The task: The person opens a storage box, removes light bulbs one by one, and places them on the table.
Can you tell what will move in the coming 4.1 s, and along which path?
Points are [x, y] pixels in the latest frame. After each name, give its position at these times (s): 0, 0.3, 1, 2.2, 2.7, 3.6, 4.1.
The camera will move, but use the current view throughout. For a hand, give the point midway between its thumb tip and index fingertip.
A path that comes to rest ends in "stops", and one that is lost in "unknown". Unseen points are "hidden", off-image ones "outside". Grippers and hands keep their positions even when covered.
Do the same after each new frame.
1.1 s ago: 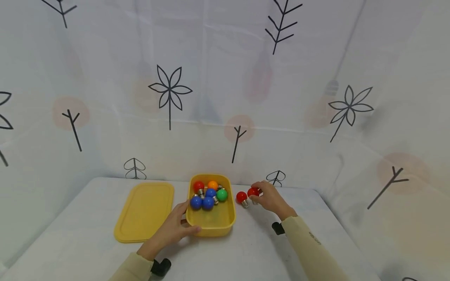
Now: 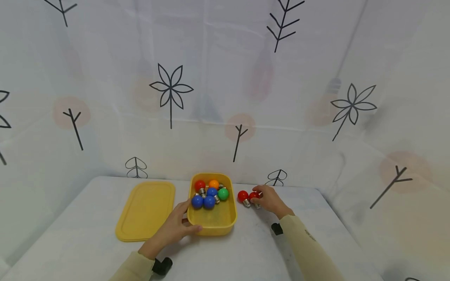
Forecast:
right hand: [258, 197] [258, 197] [258, 194] [232, 189] [219, 195] [211, 203] [211, 206]

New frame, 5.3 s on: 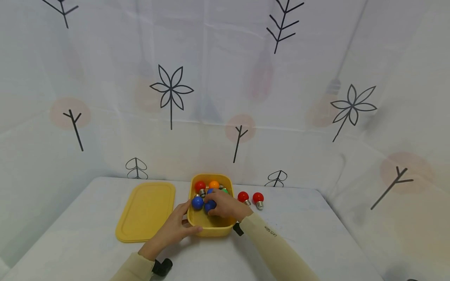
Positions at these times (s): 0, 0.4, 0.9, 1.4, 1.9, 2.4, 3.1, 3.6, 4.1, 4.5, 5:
blue light bulb: [210, 205] [210, 204] [214, 202] [218, 196] [226, 190] [243, 189] [260, 190] [268, 196] [269, 200] stops
right hand: [212, 211] [212, 209] [215, 205] [220, 199] [229, 192] [245, 191] [264, 193] [271, 198] [272, 202] stops

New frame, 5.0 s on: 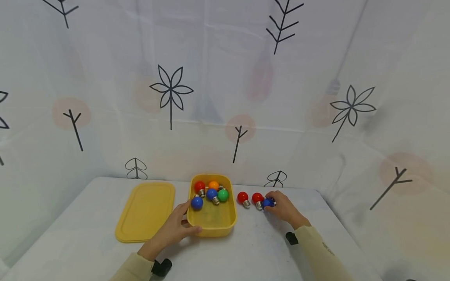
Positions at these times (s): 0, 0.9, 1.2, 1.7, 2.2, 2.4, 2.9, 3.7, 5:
right hand: [271, 204] [260, 199] [252, 197] [239, 195] [228, 197] [225, 197] [221, 199] [220, 203] [218, 205]

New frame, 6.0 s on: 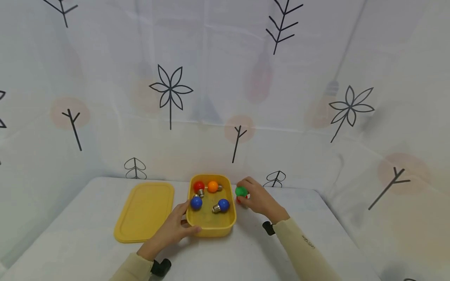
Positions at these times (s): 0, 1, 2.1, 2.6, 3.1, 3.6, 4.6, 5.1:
green light bulb: [241, 192] [273, 196] [279, 201] stops
right hand: [243, 194] [275, 198] [283, 203] [282, 205] [280, 204] [275, 200] [251, 197] [243, 195]

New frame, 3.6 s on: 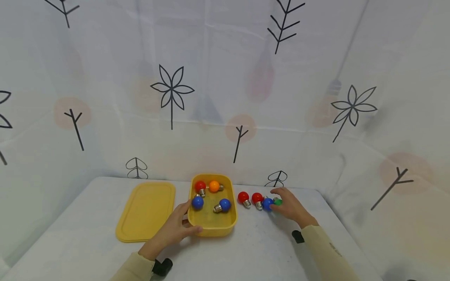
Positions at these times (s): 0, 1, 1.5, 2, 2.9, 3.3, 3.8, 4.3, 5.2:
blue light bulb: [225, 205] [225, 205] [225, 205] [225, 205] [225, 205] [224, 204] [220, 205] [216, 207] [224, 197]
right hand: [277, 200] [253, 197] [244, 195] [235, 197] [226, 205] [226, 207] [222, 209] [217, 212] [224, 202]

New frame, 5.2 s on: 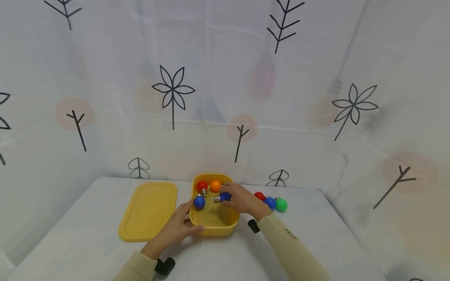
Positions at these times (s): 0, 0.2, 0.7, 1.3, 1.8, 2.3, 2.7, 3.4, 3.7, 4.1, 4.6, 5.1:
blue light bulb: [225, 197] [229, 196] [244, 195] [255, 204] [253, 208] stops
right hand: [225, 201] [230, 199] [245, 199] [256, 207] [254, 212] [254, 212] [254, 213] [250, 210] [246, 207] [242, 201] [234, 197] [223, 194]

